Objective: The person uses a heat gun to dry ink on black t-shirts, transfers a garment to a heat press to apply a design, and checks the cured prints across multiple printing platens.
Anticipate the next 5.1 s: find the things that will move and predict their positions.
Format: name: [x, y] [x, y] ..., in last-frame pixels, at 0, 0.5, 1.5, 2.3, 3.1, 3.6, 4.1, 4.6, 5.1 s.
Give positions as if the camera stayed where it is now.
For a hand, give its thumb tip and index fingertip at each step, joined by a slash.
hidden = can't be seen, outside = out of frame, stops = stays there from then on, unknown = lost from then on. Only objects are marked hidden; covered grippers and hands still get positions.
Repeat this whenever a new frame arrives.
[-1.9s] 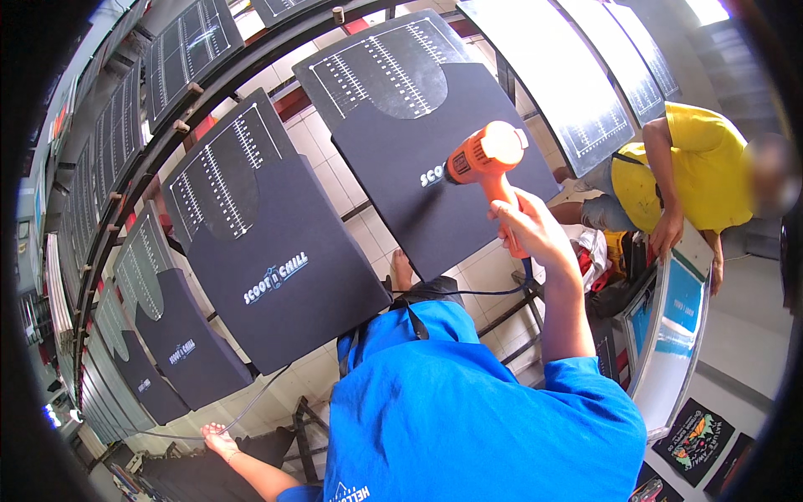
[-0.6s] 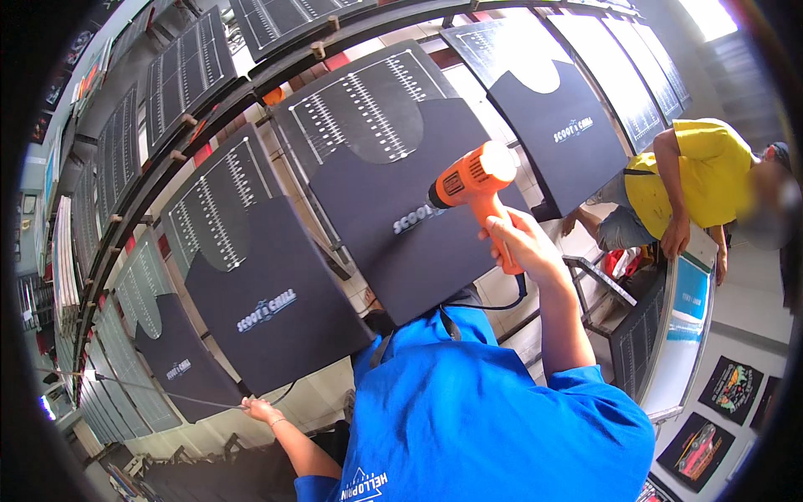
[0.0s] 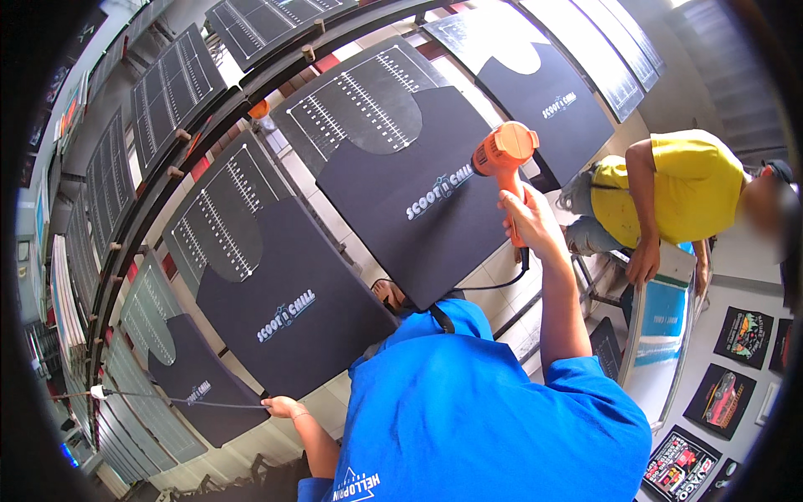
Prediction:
orange heat gun: [504, 153] [512, 153] [481, 162] [470, 151] [487, 149] [505, 149] [485, 177] [471, 184] [460, 196]
black power cord with white plug: [194, 402] [198, 409] [202, 408] [209, 414] [217, 420] [217, 421] [217, 424] [214, 424] [210, 419]
left hand: [259, 401]/[270, 401] [259, 402]/[270, 404] [269, 402]/[282, 406] [275, 410]/[288, 414] stops
right hand: [503, 193]/[501, 196] [515, 190]/[512, 193] [491, 200]/[492, 203] [475, 188]/[478, 193] [494, 182]/[495, 191] [509, 178]/[511, 188] [493, 211]/[492, 218] [480, 222]/[481, 230] [466, 235]/[468, 238]

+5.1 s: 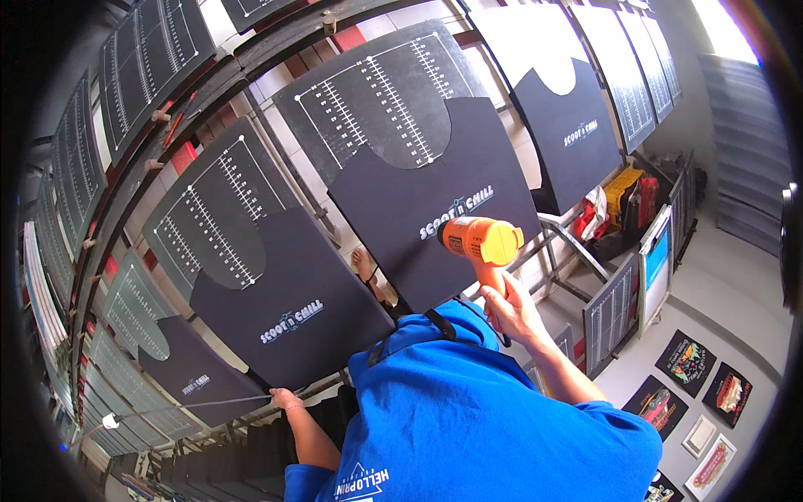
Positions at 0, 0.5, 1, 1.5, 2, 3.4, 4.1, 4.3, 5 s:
orange heat gun: [483, 243] [480, 240] [524, 213] [349, 325] [342, 325] [318, 346] [293, 354] [287, 350] [278, 350]
black power cord with white plug: [207, 403] [205, 400] [206, 394] [216, 395] [215, 414] [189, 399] [189, 399] [189, 398] [188, 392]
left hand: [268, 388]/[280, 388] [268, 385]/[280, 384] [277, 375]/[282, 372] [269, 382]/[276, 376] [275, 400]/[275, 395] [234, 395]/[241, 394] [235, 392]/[242, 393] stops
right hand: [484, 287]/[482, 283] [484, 289]/[481, 275] [518, 251]/[514, 252] [389, 347]/[385, 337] [368, 358]/[370, 347] [337, 376]/[345, 366] [317, 381]/[323, 373] [310, 377]/[318, 370] [300, 377]/[308, 364]

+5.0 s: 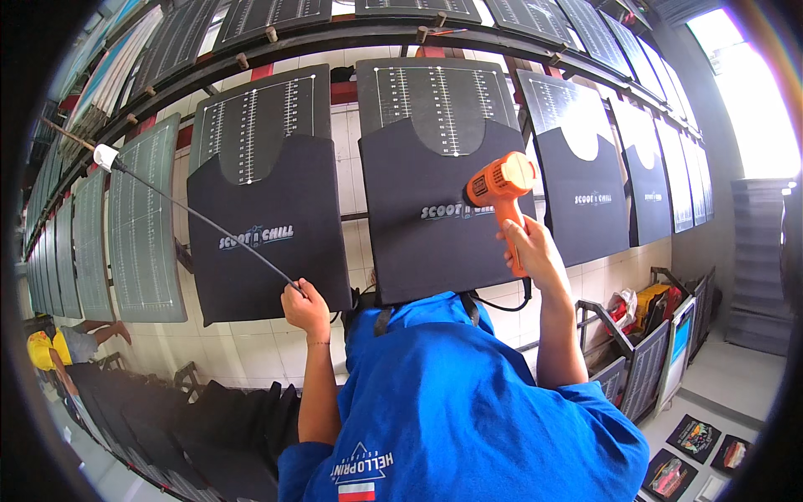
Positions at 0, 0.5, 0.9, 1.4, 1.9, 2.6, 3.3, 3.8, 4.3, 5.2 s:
orange heat gun: [501, 184] [505, 202] [503, 204] [480, 202] [468, 203] [440, 210] [220, 219] [237, 216] [238, 214] [215, 228]
black power cord with white plug: [235, 238] [239, 243] [244, 245] [244, 249] [244, 248] [174, 257] [125, 298] [109, 297] stops
left hand: [301, 280]/[302, 289] [295, 279]/[294, 287] [294, 279]/[295, 288] [294, 279]/[295, 288] [295, 280]/[296, 289] [241, 293]/[245, 294] [186, 329]/[183, 328] [209, 291]/[200, 286] [213, 285]/[208, 283] [212, 285]/[209, 284]
right hand: [507, 220]/[502, 227] [513, 240]/[511, 248] [511, 242]/[508, 249] [495, 243]/[493, 250] [484, 243]/[482, 248] [449, 254]/[446, 259] [232, 256]/[249, 262] [246, 255]/[261, 260] [247, 254]/[261, 259] [228, 265]/[242, 269]

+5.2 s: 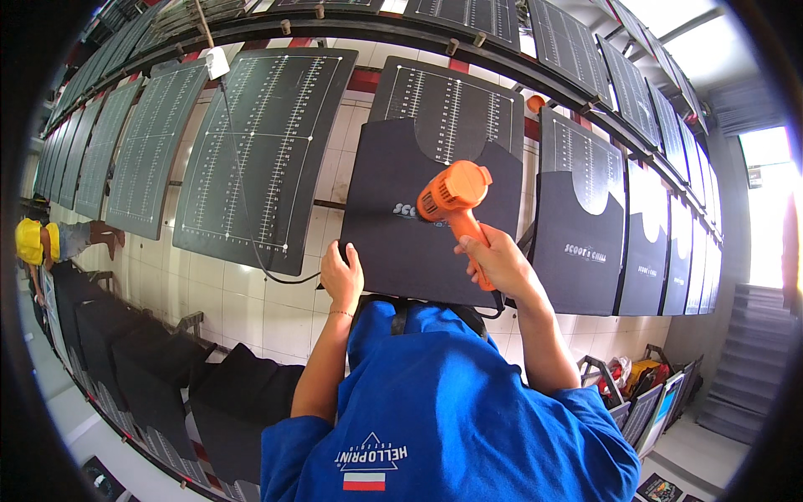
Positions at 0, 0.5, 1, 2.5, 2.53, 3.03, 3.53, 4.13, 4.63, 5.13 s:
orange heat gun: [454, 195] [429, 187] [429, 193] [477, 199] [478, 199] [488, 212] [497, 214] [515, 220] [478, 208] [444, 192]
left hand: [351, 245]/[337, 242] [351, 245]/[338, 241] [350, 245]/[337, 241] [349, 245]/[336, 241] [349, 245]/[335, 241] [348, 245]/[336, 242] [348, 245]/[336, 241] [348, 245]/[336, 240] [347, 245]/[335, 242] [258, 260]/[249, 257]
right hand: [466, 237]/[464, 245] [442, 231]/[444, 239] [439, 241]/[441, 241] [485, 240]/[483, 244] [486, 241]/[484, 246] [493, 257]/[493, 263] [504, 256]/[501, 259] [519, 260]/[515, 266] [488, 248]/[483, 254] [450, 238]/[453, 247]

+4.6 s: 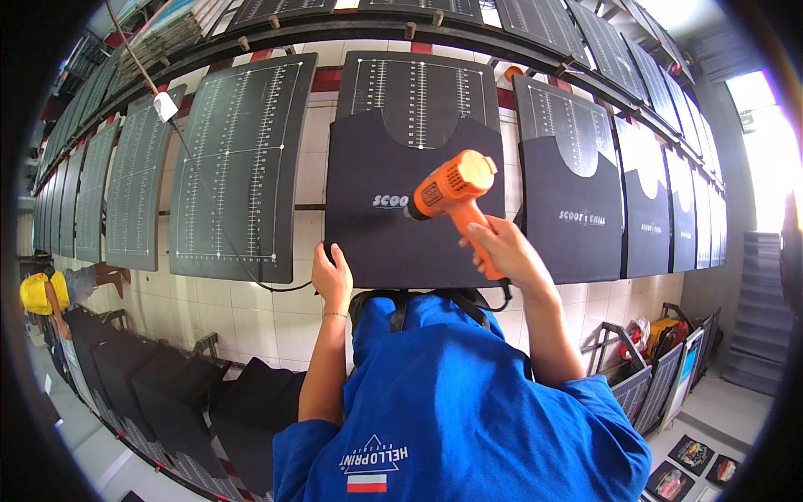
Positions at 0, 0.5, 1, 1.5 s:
orange heat gun: [453, 187] [414, 177] [424, 179] [399, 174]
black power cord with white plug: [220, 220] [227, 227] [226, 232] [200, 243]
left hand: [334, 246]/[323, 244] [251, 273]/[243, 272] [256, 269]/[253, 272] [235, 281]/[234, 281]
right hand: [469, 227]/[466, 234] [428, 223]/[434, 232] [441, 219]/[445, 226] [418, 219]/[422, 226]

